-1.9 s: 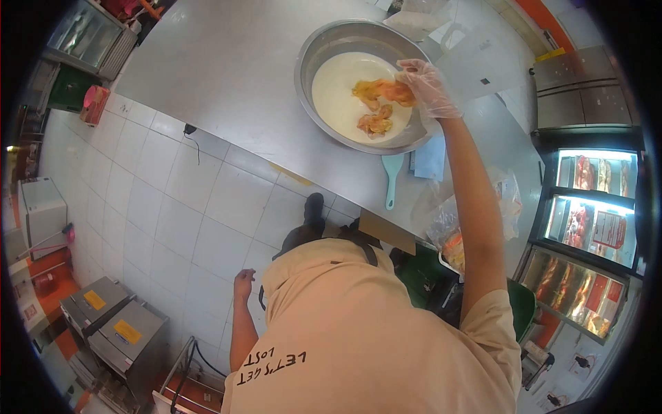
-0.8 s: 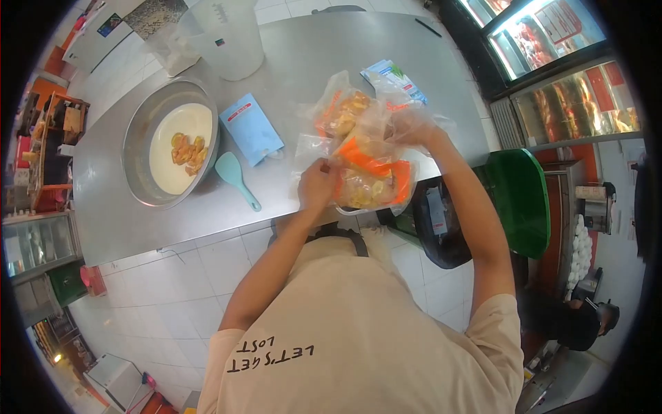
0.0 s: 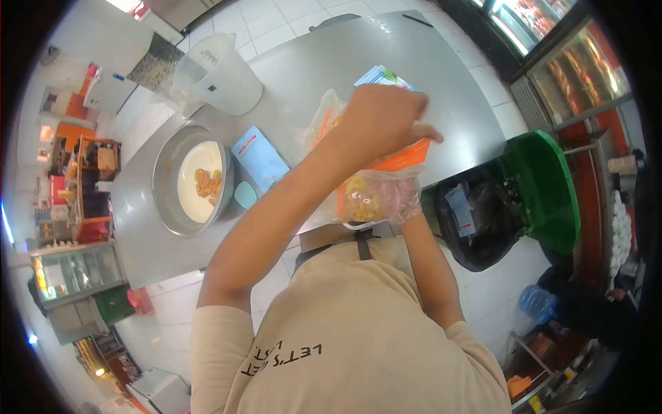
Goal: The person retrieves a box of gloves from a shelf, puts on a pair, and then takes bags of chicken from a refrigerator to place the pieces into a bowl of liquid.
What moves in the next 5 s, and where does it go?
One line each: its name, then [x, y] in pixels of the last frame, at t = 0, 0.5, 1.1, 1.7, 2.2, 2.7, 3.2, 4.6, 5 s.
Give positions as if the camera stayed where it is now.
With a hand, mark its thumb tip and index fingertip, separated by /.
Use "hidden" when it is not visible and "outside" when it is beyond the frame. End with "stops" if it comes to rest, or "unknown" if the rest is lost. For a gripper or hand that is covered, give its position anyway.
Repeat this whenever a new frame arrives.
clear and orange plastic chicken bag: [397, 158] [381, 138] [368, 132] [340, 129] [217, 111] [135, 285] [152, 316] [154, 276] [314, 158]
large handful of raw chicken pieces: hidden hidden hidden [370, 169] [367, 154] [210, 162] [199, 177] [203, 191] [203, 191]
left hand: [432, 132]/[408, 122] [392, 130]/[364, 134] [375, 100]/[338, 113] [336, 84]/[310, 115] [129, 156]/[144, 140] [129, 340]/[130, 325] [147, 360]/[149, 349] [137, 340]/[135, 321] [191, 225]/[215, 230]
right hand: [402, 159]/[383, 141] [406, 157]/[387, 137] [394, 158]/[376, 132] [412, 171]/[385, 147] [386, 164]/[365, 145] [186, 166]/[189, 163] [164, 172]/[171, 175] [157, 218]/[158, 200] [309, 190]/[321, 158]

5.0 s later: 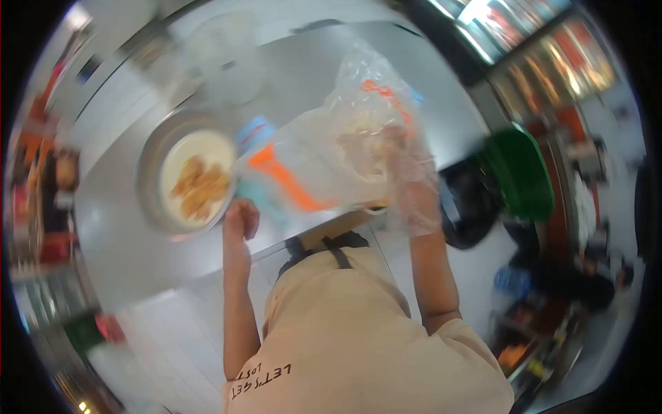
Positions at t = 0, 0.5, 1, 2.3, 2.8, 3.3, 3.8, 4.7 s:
clear and orange plastic chicken bag: [339, 145] [491, 189] [456, 202] stops
clear and orange plastic chicken bag: [384, 182] [384, 182] [373, 181] [397, 159] [386, 164] [383, 164] [384, 169] [392, 166]
left hand: [228, 209]/[251, 217] [361, 177]/[364, 198] [331, 187]/[314, 185] [408, 137]/[397, 122] [416, 136]/[392, 144] [402, 135]/[387, 139] [391, 152]/[372, 144] [387, 162]/[368, 138]
right hand: [394, 159]/[399, 131] [501, 204]/[506, 200] [389, 157]/[392, 147] [413, 141]/[415, 133] [393, 153]/[396, 138] [383, 138]/[388, 131] [401, 135]/[409, 134] [412, 155]/[417, 148]

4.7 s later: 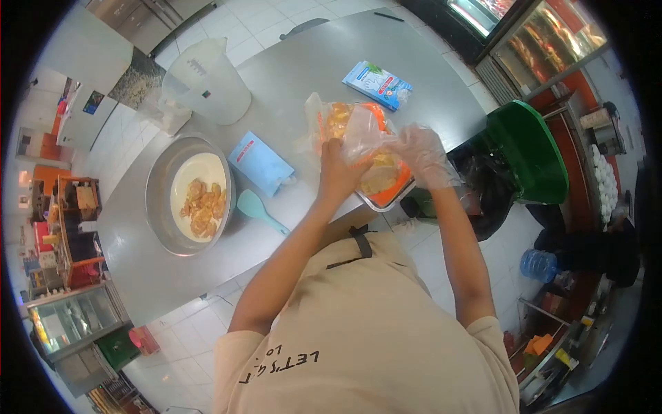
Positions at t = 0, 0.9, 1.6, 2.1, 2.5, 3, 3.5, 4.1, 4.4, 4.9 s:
clear and orange plastic chicken bag: [379, 166] [369, 157] [370, 158] [381, 158] [390, 157] [533, 233] [565, 290] [596, 241] [606, 218] [597, 150]
left hand: [366, 164]/[343, 142] [355, 138]/[343, 132] [350, 140]/[339, 136] [358, 140]/[345, 138] [371, 137]/[369, 146] [522, 233]/[515, 239] [576, 280]/[572, 283] [608, 211]/[600, 213] unknown
right hand: [395, 151]/[400, 143] [375, 159]/[359, 157] [367, 175]/[355, 156] [387, 177]/[387, 170] [428, 195]/[432, 176] [455, 298]/[458, 284] [552, 312]/[550, 298] [590, 252]/[590, 240] [598, 229]/[596, 219] [599, 162]/[593, 155]

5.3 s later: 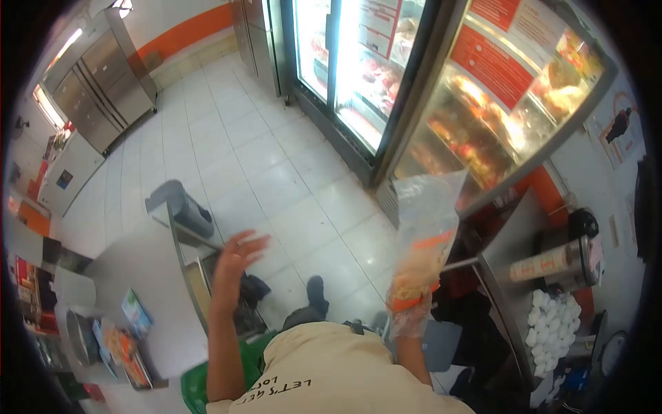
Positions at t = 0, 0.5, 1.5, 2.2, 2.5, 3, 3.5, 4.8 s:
clear and orange plastic chicken bag: [422, 257] [278, 136] [213, 72] [258, 45] [260, 49] [269, 47] [296, 48] outside
glass refrigerator door with orange poster: [374, 64] [374, 64] [390, 21] [416, 60] [426, 42] stops
clear plastic bag of chicken: hidden hidden hidden outside outside outside [458, 14] [301, 22]
left hand: [239, 253]/[252, 231] [283, 148]/[284, 142] [211, 77]/[214, 81] [252, 49]/[261, 54] [254, 54]/[262, 59] [266, 50]/[270, 55] [290, 51]/[295, 57] [256, 62]/[260, 65]
right hand: [427, 289]/[411, 274] [321, 113]/[314, 118] [325, 33]/[336, 30] [271, 85]/[274, 85] [311, 32]/[316, 34] outside/[440, 2] [455, 10]/[464, 16] [302, 29]/[300, 25]

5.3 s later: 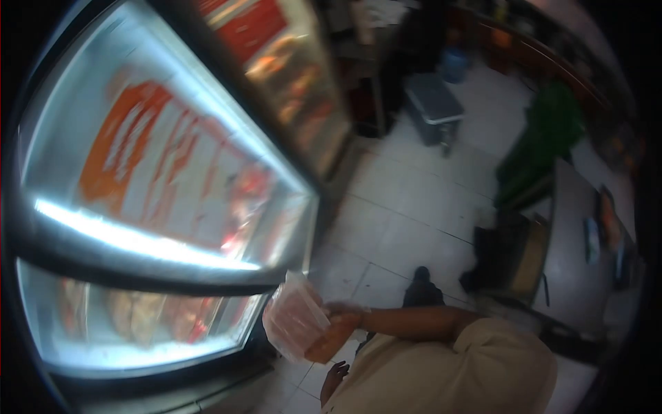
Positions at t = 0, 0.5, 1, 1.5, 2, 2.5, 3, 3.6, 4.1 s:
clear plastic bag of chicken: [308, 323] [523, 183] [536, 122] [533, 78] [537, 62] [564, 75] [598, 103] [626, 145] [631, 183]
left hand: [347, 369]/[345, 364] [372, 284]/[370, 285] [391, 213]/[388, 219] [464, 81]/[461, 86] [449, 95]/[448, 97] [510, 53]/[507, 54] [600, 109]/[607, 114] unknown
right hand: [316, 315]/[305, 321] [538, 183]/[522, 172] [549, 133]/[538, 119] [544, 88]/[533, 78] [545, 73]/[538, 65] [567, 87]/[566, 82] [599, 112]/[599, 114] [613, 152]/[614, 161] [628, 188]/[627, 191]

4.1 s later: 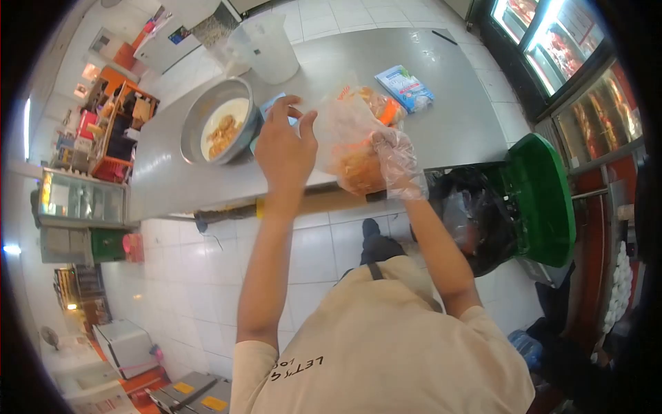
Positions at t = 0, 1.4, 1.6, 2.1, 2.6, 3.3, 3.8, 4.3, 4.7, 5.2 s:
clear plastic bag of chicken: [357, 155] [360, 141] [359, 139] [340, 135] [347, 137] [359, 145] [356, 139] [354, 121] [362, 129] [349, 120]
left hand: [315, 117]/[297, 102] [368, 137]/[363, 136] [358, 131]/[353, 137] [340, 125]/[325, 119] [357, 145]/[357, 132] [361, 139]/[351, 117] [326, 138]/[330, 113] [354, 102]/[367, 77] [356, 109]/[364, 84] [337, 128]/[326, 105]
right hand: [373, 135]/[369, 139] [375, 123]/[388, 122] [369, 129]/[382, 124] [368, 137]/[376, 129] [363, 128]/[373, 128] [394, 136]/[411, 136] [413, 143]/[425, 138] [357, 136]/[360, 130] [363, 152]/[365, 149] [362, 138]/[360, 124]

